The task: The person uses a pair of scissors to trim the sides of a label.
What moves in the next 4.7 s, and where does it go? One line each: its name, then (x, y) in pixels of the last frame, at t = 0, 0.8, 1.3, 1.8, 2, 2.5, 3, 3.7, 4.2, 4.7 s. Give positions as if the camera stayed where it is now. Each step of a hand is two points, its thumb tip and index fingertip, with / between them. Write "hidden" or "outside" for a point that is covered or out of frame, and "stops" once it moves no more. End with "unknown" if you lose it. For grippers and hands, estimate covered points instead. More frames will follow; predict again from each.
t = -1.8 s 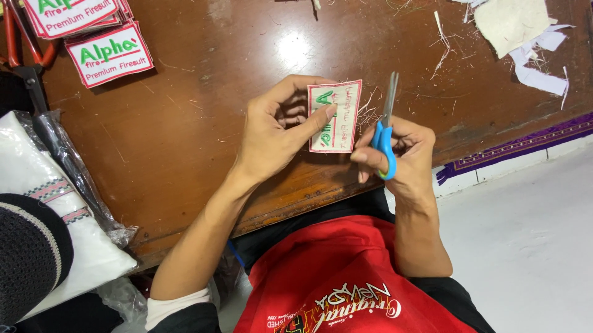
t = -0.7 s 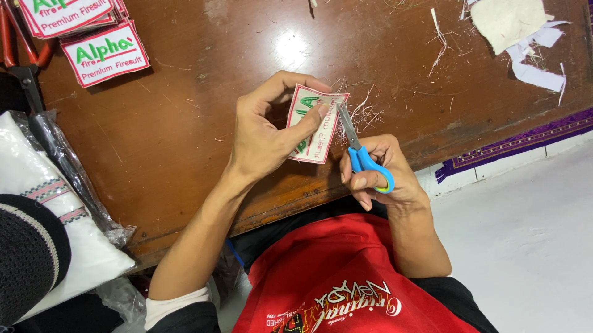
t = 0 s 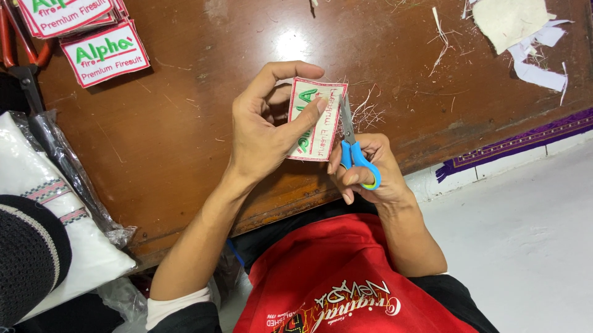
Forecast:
blue-handled scissors: (350, 143) (354, 143) (352, 140) (345, 146) (347, 145) (349, 148) (353, 148) (358, 145) (379, 140) (388, 114)
red-bordered embroidered Alpha label: (315, 120) (318, 121) (318, 121) (325, 116) (326, 115) (323, 125) (322, 124) (328, 124) (325, 119) (337, 123)
left hand: (326, 102)/(317, 76) (328, 102)/(318, 78) (327, 100)/(320, 83) (330, 108)/(334, 89) (333, 109)/(339, 93) (335, 109)/(337, 97) (334, 109)/(331, 92) (336, 111)/(332, 92) (334, 109)/(331, 88) (348, 119)/(349, 102)
right hand: (343, 178)/(330, 170) (346, 174)/(338, 173) (347, 173)/(333, 169) (323, 179)/(324, 164) (318, 178)/(331, 160) (321, 181)/(344, 169) (344, 187)/(337, 175) (364, 182)/(338, 176) (351, 171)/(351, 158) (352, 122)/(356, 121)

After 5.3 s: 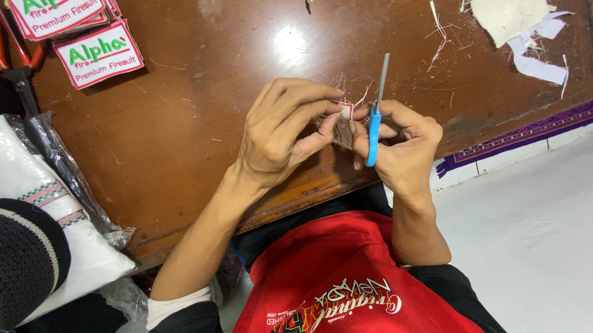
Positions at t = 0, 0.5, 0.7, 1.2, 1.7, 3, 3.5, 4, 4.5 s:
blue-handled scissors: (376, 113) (383, 110) (389, 112) (358, 152) (358, 147) (382, 132) (355, 148) (358, 142) (354, 138)
red-bordered embroidered Alpha label: (342, 126) (343, 124) (342, 118) (343, 113) (343, 113) (327, 128) (325, 118) (329, 113) (334, 116)
left hand: (339, 110)/(333, 108) (334, 115)/(337, 113) (329, 111)/(333, 108) (330, 109)/(333, 106) (330, 111)/(333, 105) (331, 111)/(336, 93) (330, 108)/(337, 94) (332, 108)/(334, 94) (331, 112)/(333, 89)
right hand: (350, 127)/(353, 118) (352, 119)/(357, 118) (354, 118)/(366, 114) (338, 188)/(356, 183) (337, 181)/(353, 175) (348, 162)/(359, 149) (339, 181)/(342, 176) (354, 173)/(342, 171) (328, 168)/(331, 154)

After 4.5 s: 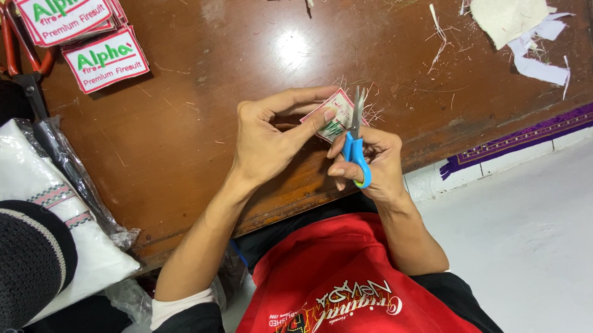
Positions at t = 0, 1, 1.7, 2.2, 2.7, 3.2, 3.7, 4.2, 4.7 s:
blue-handled scissors: (355, 139) (368, 126) (383, 126) (374, 151) (357, 151) (369, 151) (412, 105) (377, 133) (373, 138)
red-bordered embroidered Alpha label: (335, 117) (343, 112) (344, 130) (333, 123) (332, 121) (332, 117) (364, 105) (334, 125) (329, 140)
left hand: (332, 113)/(333, 91) (351, 128)/(339, 114) (338, 131)/(342, 124) (331, 121)/(331, 115) (330, 117)/(331, 115) (327, 112)/(328, 110) (327, 109)/(326, 115) (345, 132)/(346, 97) (325, 110)/(337, 101)
right hand: (329, 168)/(332, 154) (353, 127)/(362, 115) (356, 131)/(364, 127) (344, 184)/(363, 172) (338, 188)/(352, 180) (345, 186)/(357, 176) (377, 113)/(386, 117) (352, 139)/(361, 135) (344, 149)/(356, 148)

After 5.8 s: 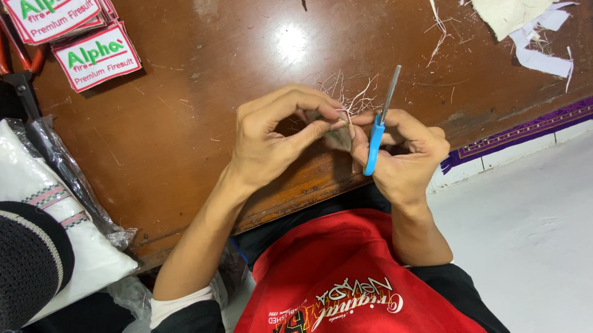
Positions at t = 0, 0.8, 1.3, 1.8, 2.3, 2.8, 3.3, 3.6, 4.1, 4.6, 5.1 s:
blue-handled scissors: (381, 122) (368, 123) (381, 116) (390, 115) (373, 119) (371, 118) (376, 115) (366, 119) (380, 111) (382, 119) (350, 135)
red-bordered embroidered Alpha label: (337, 130) (337, 109) (342, 110) (350, 106) (341, 111) (338, 114) (343, 111) (339, 110) (344, 107) (322, 129) (308, 132)
left hand: (334, 120)/(334, 118) (339, 117)/(333, 116) (333, 118)/(330, 115) (340, 121)/(333, 118) (340, 118)/(341, 112) (338, 118)/(333, 117) (341, 118)/(339, 104) (339, 121)/(339, 113) (332, 122)/(333, 117) (328, 114)/(329, 105) (313, 106)/(315, 99)
right hand: (353, 126)/(358, 121) (346, 121)/(356, 116) (354, 119)/(363, 116) (362, 116)/(368, 116) (346, 120)/(355, 119) (346, 123)/(357, 118) (349, 121)/(360, 117) (343, 124)/(355, 120) (356, 119)/(364, 113) (341, 137)/(360, 136) (358, 143)/(362, 142)

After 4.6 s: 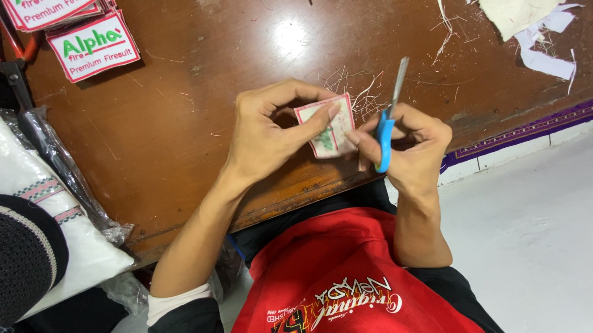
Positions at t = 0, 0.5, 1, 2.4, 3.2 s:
blue-handled scissors: (388, 117) (353, 133) (352, 132) (358, 127) (365, 145)
red-bordered embroidered Alpha label: (327, 126) (314, 129) (316, 133) (317, 133) (320, 122)
left hand: (335, 111)/(335, 102) (319, 102)/(321, 95) (320, 104)/(320, 98) (316, 107)/(319, 98) (323, 107)/(325, 87)
right hand: (346, 134)/(364, 134) (361, 141)/(366, 139) (367, 144)/(367, 137) (369, 132)/(370, 134) (339, 176)/(348, 166)

